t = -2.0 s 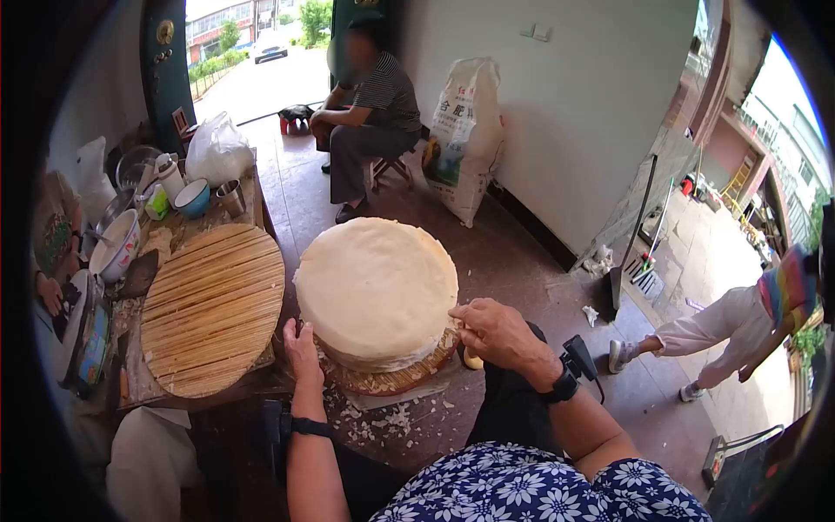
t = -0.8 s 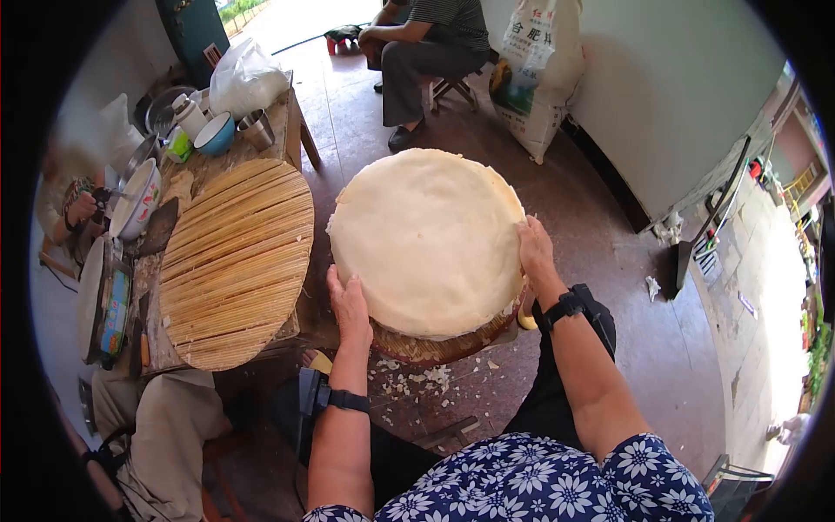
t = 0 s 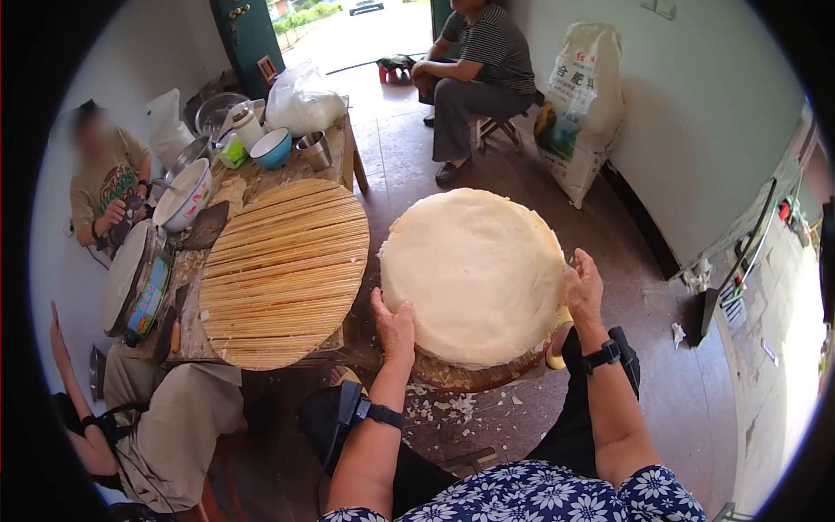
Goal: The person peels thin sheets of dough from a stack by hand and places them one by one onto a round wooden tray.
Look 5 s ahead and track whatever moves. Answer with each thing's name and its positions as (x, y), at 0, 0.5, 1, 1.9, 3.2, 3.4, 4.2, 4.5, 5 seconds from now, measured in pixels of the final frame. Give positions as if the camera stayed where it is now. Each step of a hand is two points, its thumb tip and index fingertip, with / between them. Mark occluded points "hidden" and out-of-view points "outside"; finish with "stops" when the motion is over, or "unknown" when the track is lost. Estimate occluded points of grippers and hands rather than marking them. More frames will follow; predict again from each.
left hand: (405, 303)/(377, 288) (387, 315)/(364, 294) (386, 320)/(378, 298) (386, 314)/(378, 297) (385, 310)/(375, 294) (385, 311)/(374, 295) (380, 306)/(368, 291) (381, 305)/(370, 290) (380, 299)/(368, 288)
right hand: (568, 269)/(578, 253) (493, 315)/(491, 299) (570, 291)/(570, 282) (579, 275)/(581, 266) (569, 282)/(567, 281) stops

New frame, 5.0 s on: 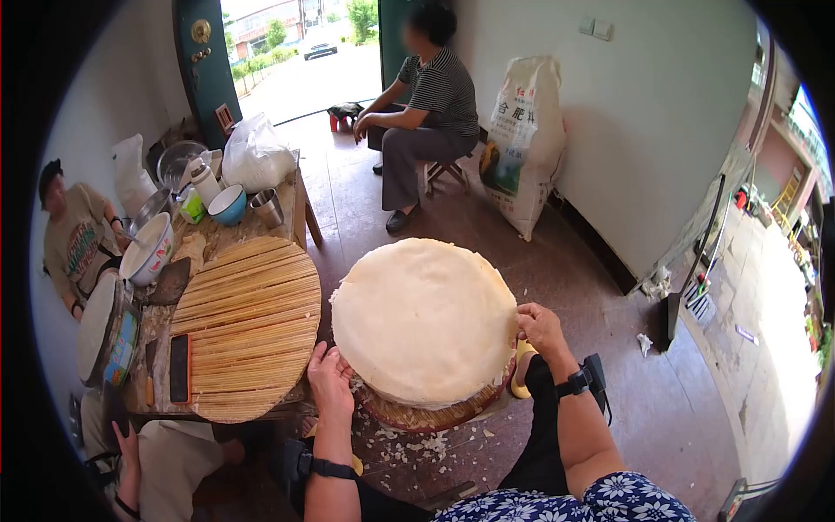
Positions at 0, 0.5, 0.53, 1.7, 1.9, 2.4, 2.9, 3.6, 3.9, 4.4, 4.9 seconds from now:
thin pale dough sheet: (424, 320) (425, 321) (425, 321) (426, 320) (425, 318) (423, 323) (430, 317) (354, 292) (285, 291) (271, 317) (269, 320)
left hand: (335, 351)/(325, 342) (356, 346)/(354, 331) (356, 346)/(354, 331) (364, 350)/(354, 327) (362, 351)/(351, 327) (357, 351)/(349, 327) (370, 352)/(361, 334) (293, 359)/(281, 333) (237, 373)/(226, 354) (234, 376)/(226, 365) (231, 377)/(227, 368)
right hand: (520, 317)/(517, 315) (522, 317)/(519, 313) (522, 316)/(519, 313) (511, 311)/(515, 310) (510, 307)/(513, 308) (515, 311)/(513, 307) (511, 283)/(510, 279) (451, 252)/(448, 245) (358, 234)/(358, 218) (430, 295)/(425, 288) (346, 353)/(345, 345)

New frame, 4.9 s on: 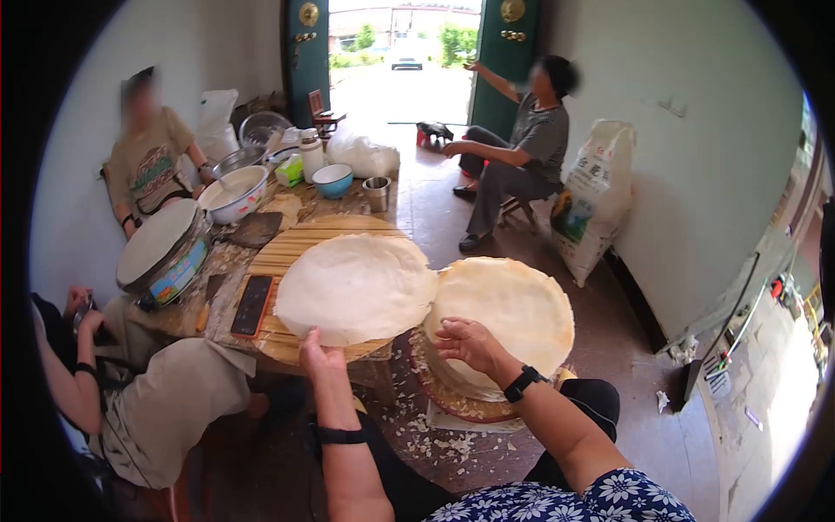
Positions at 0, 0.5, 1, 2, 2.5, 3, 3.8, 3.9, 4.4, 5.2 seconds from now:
thin pale dough sheet: (356, 288) (356, 289) (357, 291) (341, 295) stops
left hand: (316, 324)/(310, 316) (311, 333)/(303, 323) (263, 332)/(226, 318) (249, 319)/(220, 306) (250, 321)/(221, 305) (265, 304)/(245, 284) (442, 343)/(430, 325) (443, 340)/(429, 323) (441, 335)/(426, 323) (435, 339)/(431, 328)
right hand: (448, 324)/(441, 321) (427, 306)/(423, 298) (423, 303)/(422, 294) (397, 311)/(402, 300) (402, 309)/(409, 298) (448, 316)/(446, 307) (582, 307)/(582, 303) (583, 310)/(582, 307) (579, 320)/(578, 318) (574, 328)/(573, 330)

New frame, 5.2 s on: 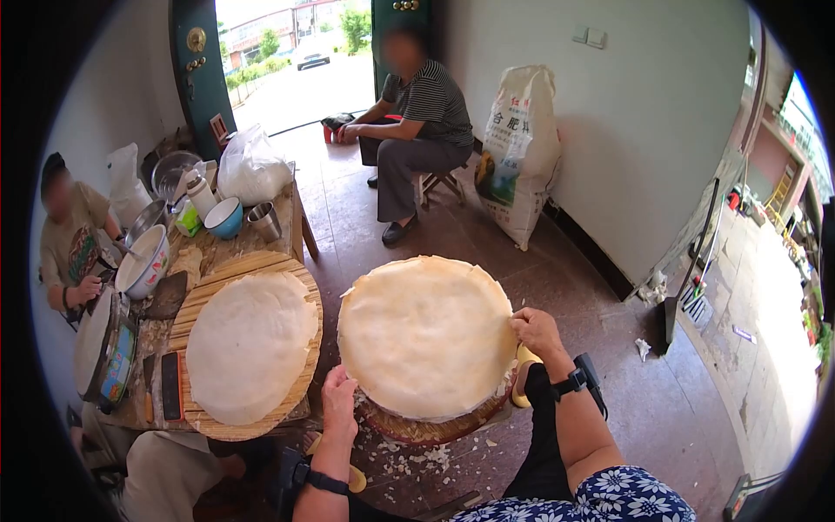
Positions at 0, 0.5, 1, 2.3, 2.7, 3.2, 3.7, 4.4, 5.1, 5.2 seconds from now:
thin yellowish dough sheet: (427, 335) (426, 336) (425, 337) (435, 336) (435, 329) (371, 309) (247, 338) (260, 345) stops
left hand: (354, 379)/(349, 364) (351, 376)/(341, 360) (340, 368)/(335, 354) (374, 370)/(368, 350) (373, 367)/(368, 349) (292, 369)/(285, 347) (182, 370)/(176, 353) (189, 383)/(181, 371) stops
right hand: (515, 322)/(515, 322) (516, 322)/(515, 323) (514, 324)/(514, 323) (518, 314)/(517, 308) (518, 303)/(517, 300) (475, 282)/(463, 268) (296, 302)/(293, 289) (331, 318)/(334, 302) (461, 335)/(455, 327) (475, 332)/(468, 324)

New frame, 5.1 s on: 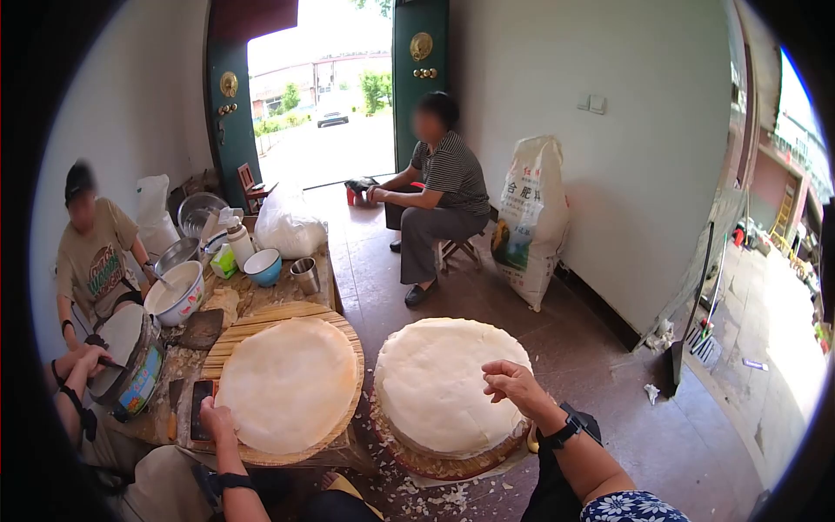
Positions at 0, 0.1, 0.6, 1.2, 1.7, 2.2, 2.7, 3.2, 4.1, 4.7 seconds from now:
left hand: (222, 408)/(212, 395) (221, 411)/(210, 398) (366, 397)/(359, 379) (399, 395)/(387, 378) (385, 406)/(372, 393) (386, 405)/(369, 395) (384, 408)/(368, 396) (379, 408)/(361, 398) (400, 398)/(393, 384) (405, 398)/(394, 383)
right hand: (488, 376)/(482, 370) (499, 373)/(493, 367) (533, 355)/(534, 347) (532, 363)/(535, 355) (532, 371)/(533, 365) (531, 371)/(529, 370) (532, 371)/(530, 369) (533, 364)/(531, 365) (527, 362)/(525, 361) (528, 362)/(524, 357)

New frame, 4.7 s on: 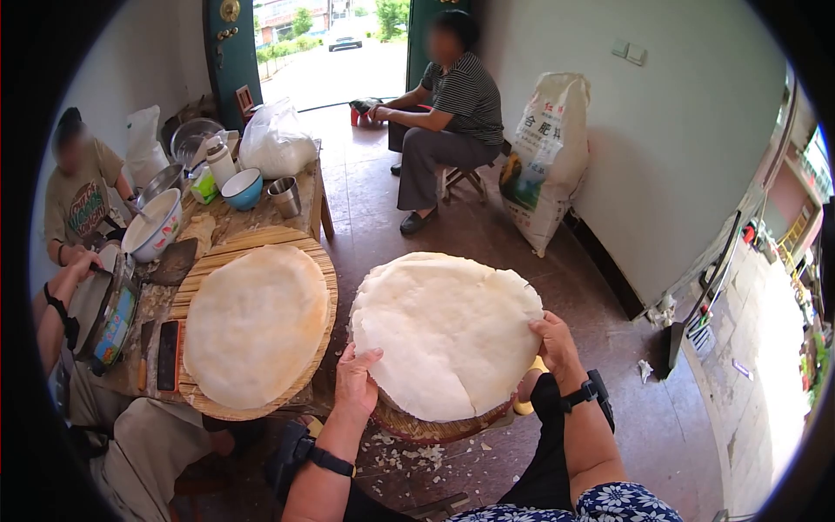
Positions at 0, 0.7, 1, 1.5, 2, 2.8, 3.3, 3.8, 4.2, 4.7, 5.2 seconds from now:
cracked white dough sheet: (446, 335) (449, 335) (427, 326) (241, 311) (248, 332) (254, 328) stops
left hand: (380, 353)/(369, 331) (384, 358)/(373, 336) (332, 354)/(321, 323) (168, 322)/(163, 306) (189, 349)/(182, 338) (186, 350)/(180, 337) (181, 354)/(168, 337) (277, 350)/(268, 323) (379, 376)/(372, 356) (369, 369)/(359, 348) (368, 370)/(351, 349)
right hand: (531, 322)/(526, 315) (533, 318)/(527, 309) (517, 298)/(507, 285) (321, 282)/(316, 274) (317, 306)/(314, 295) (432, 346)/(428, 337) (454, 348)/(448, 342) (521, 305)/(516, 300) (536, 310)/(532, 306) (531, 315)/(528, 312) (530, 318)/(526, 316)

